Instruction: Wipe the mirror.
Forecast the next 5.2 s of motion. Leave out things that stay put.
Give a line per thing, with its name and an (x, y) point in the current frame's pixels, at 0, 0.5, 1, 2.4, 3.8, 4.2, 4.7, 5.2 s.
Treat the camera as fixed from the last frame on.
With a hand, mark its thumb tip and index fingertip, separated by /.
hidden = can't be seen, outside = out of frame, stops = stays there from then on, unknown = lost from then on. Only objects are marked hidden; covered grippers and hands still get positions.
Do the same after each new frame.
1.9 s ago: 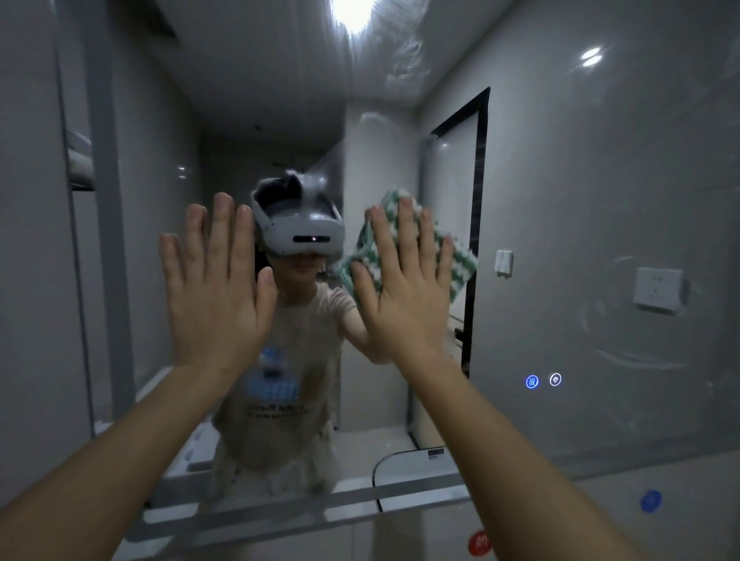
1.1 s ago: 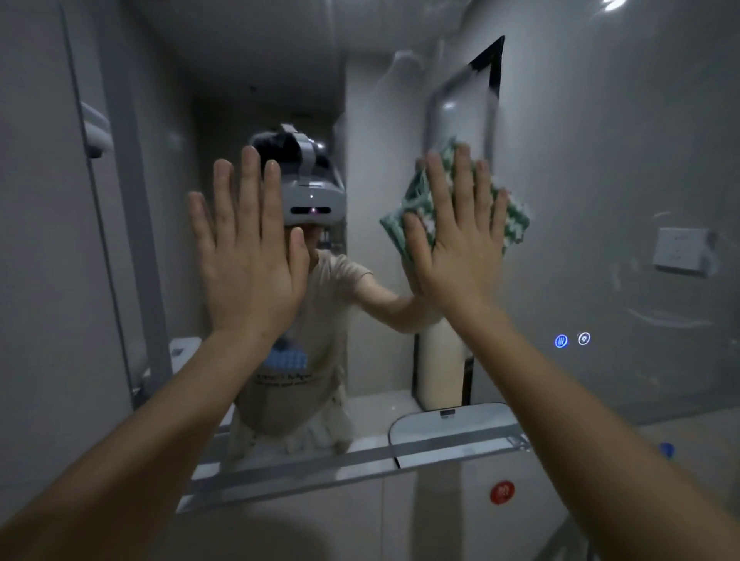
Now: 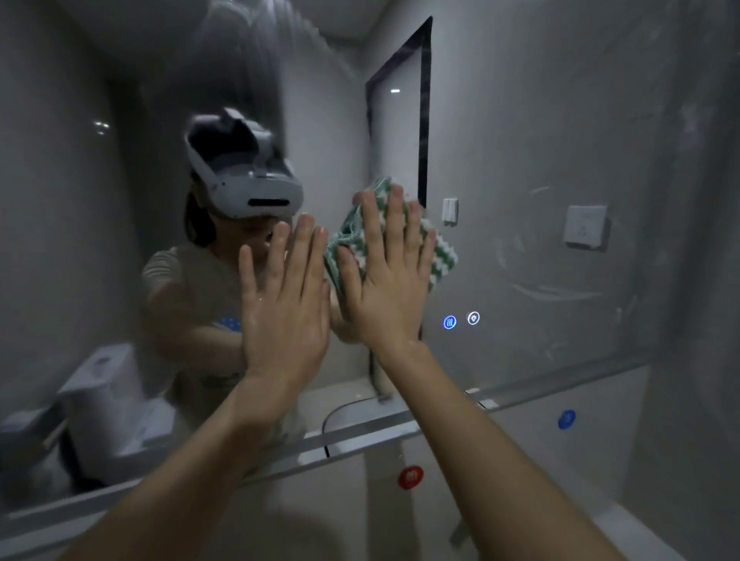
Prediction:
green and white striped cloth: (388, 243) (397, 378) (472, 378) (515, 368) (517, 370) (538, 353) (434, 390) (360, 293)
left hand: (322, 276)/(310, 220) (334, 367)/(333, 320) (353, 343)/(360, 296) (365, 342)/(366, 294) (441, 265)/(449, 219) (439, 268)/(450, 220) (413, 285)/(431, 239) (299, 281)/(298, 222)
right hand: (347, 241)/(371, 197) (359, 390)/(380, 342) (449, 373)/(472, 337) (513, 343)/(545, 334) (515, 346)/(549, 337) (538, 329)/(567, 316) (408, 385)/(441, 351) (313, 294)/(340, 241)

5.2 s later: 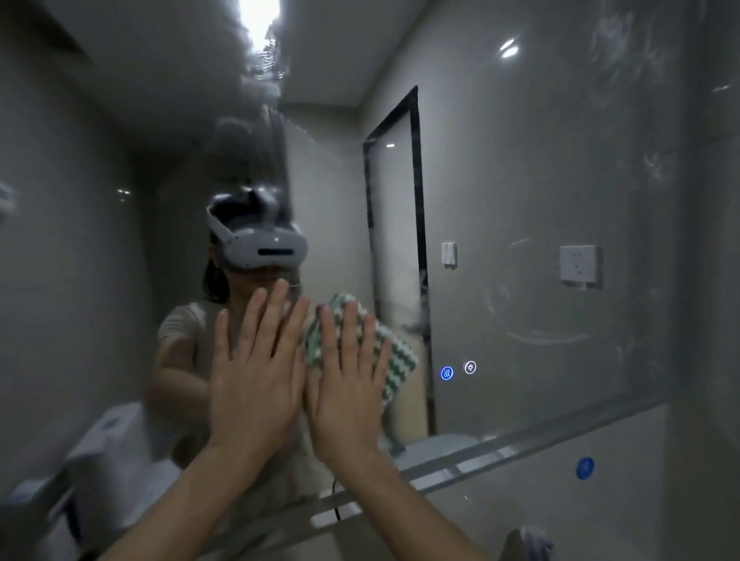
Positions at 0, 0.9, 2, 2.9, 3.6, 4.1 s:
green and white striped cloth: (356, 350) (373, 274) (349, 203) (318, 92) (411, 70) outside
left hand: (297, 344)/(296, 289) (316, 315)/(295, 262) (299, 300)/(289, 258) (237, 146)/(224, 110) (252, 150)/(245, 95) (229, 31)/outside
right hand: (312, 354)/(334, 303) (326, 274)/(347, 231) (296, 215)/(303, 164) (258, 80)/(276, 13) (369, 34)/outside outside

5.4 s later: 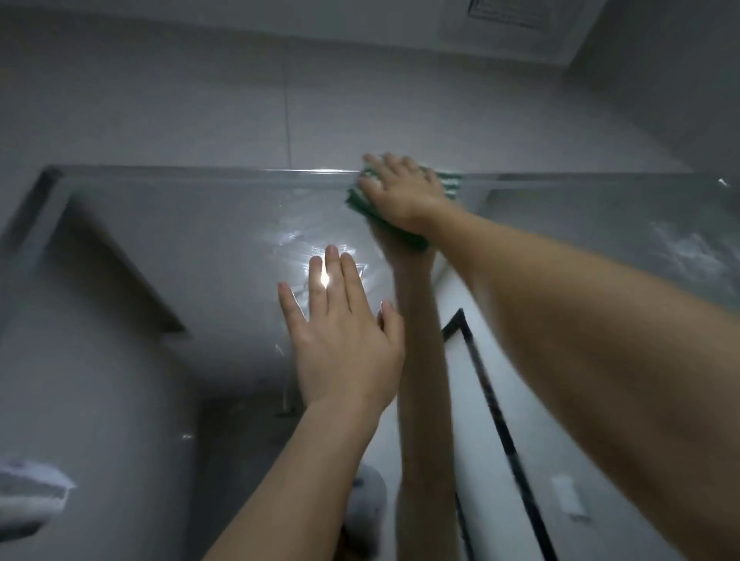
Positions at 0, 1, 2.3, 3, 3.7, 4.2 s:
green and white striped cloth: (404, 202) (575, 351) outside outside outside outside
left hand: (382, 294)/(340, 240) (477, 405)/(442, 343) outside/(689, 467) outside/(705, 479) outside/(713, 483) outside/(717, 485)
right hand: (363, 176)/(367, 152) (526, 334)/(532, 285) outside outside outside outside

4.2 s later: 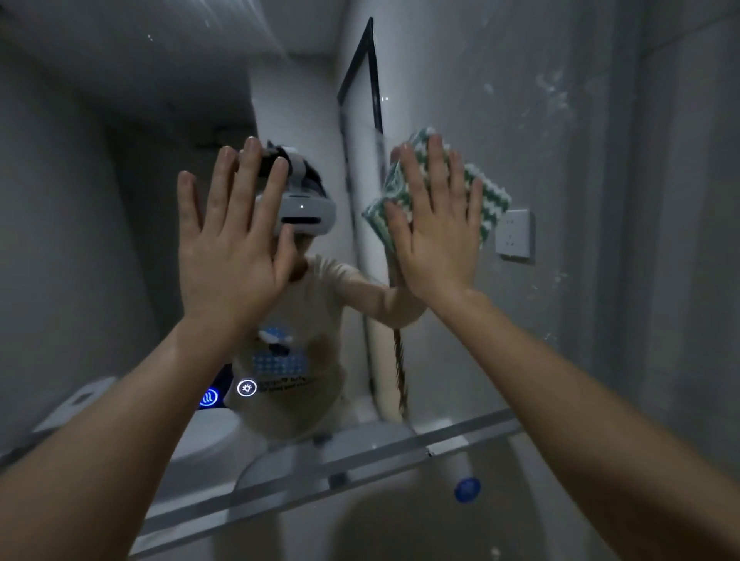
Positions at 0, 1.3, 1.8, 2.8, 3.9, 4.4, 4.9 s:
green and white striped cloth: (436, 200) (502, 308) (518, 278) (547, 276) (561, 357) (590, 277) (549, 386)
left hand: (284, 217)/(273, 154) (417, 302)/(424, 255) (422, 301)/(425, 255) (451, 346)/(469, 303) stops
right hand: (390, 197)/(411, 147) (470, 305)/(491, 266) (492, 264)/(513, 229) (521, 265)/(546, 230) (540, 348)/(563, 318) (567, 269)/(582, 234) (539, 369)/(573, 349)

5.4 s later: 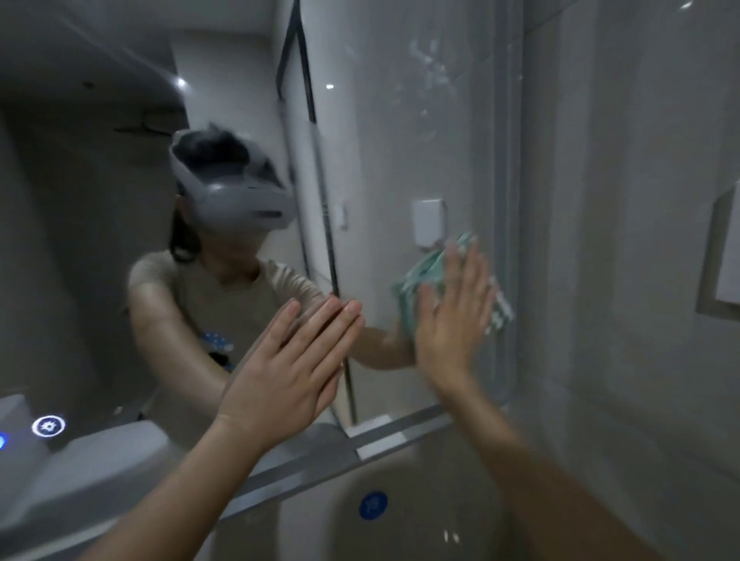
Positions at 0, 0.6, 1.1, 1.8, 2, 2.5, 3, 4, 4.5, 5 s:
green and white striped cloth: (453, 294) (439, 221) (413, 149) (347, 92) (457, 88) (308, 71) (493, 121) (386, 35) outside outside
left hand: (338, 358)/(354, 308) (281, 254)/(291, 187) (232, 178)/(210, 101) (231, 180)/(201, 106) (232, 181)/(203, 104) (232, 183)/(202, 102) (231, 180)/(202, 103) (230, 183)/(199, 126) (189, 96)/(188, 45) (170, 1)/outside
right hand: (430, 274)/(453, 241) (409, 190)/(452, 159) (366, 154)/(378, 101) (296, 88)/(308, 17) (426, 58)/(454, 21) (244, 53)/outside (480, 61)/(523, 55) outside outside outside

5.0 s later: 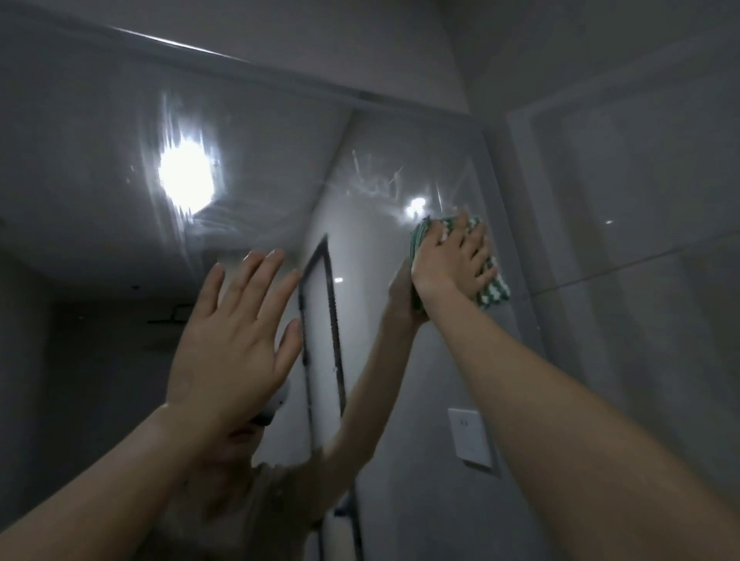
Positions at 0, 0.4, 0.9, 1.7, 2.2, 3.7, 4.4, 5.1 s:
green and white striped cloth: (458, 263) (304, 215) (399, 227) (385, 204) (178, 185) (408, 200) (406, 252) (448, 207)
left hand: (296, 319)/(285, 273) (293, 320)/(278, 273) (292, 322)/(276, 286) (280, 318)/(252, 287) (277, 321)/(245, 284) (282, 319)/(252, 284) (278, 319)/(251, 283) (408, 247)/(387, 230)
right hand: (438, 225)/(466, 212) (253, 200)/(271, 157) (366, 188)/(398, 174) (344, 185)/(354, 151) (109, 196)/(89, 139) (370, 182)/(383, 151) (366, 228)/(393, 196) (418, 199)/(418, 163)

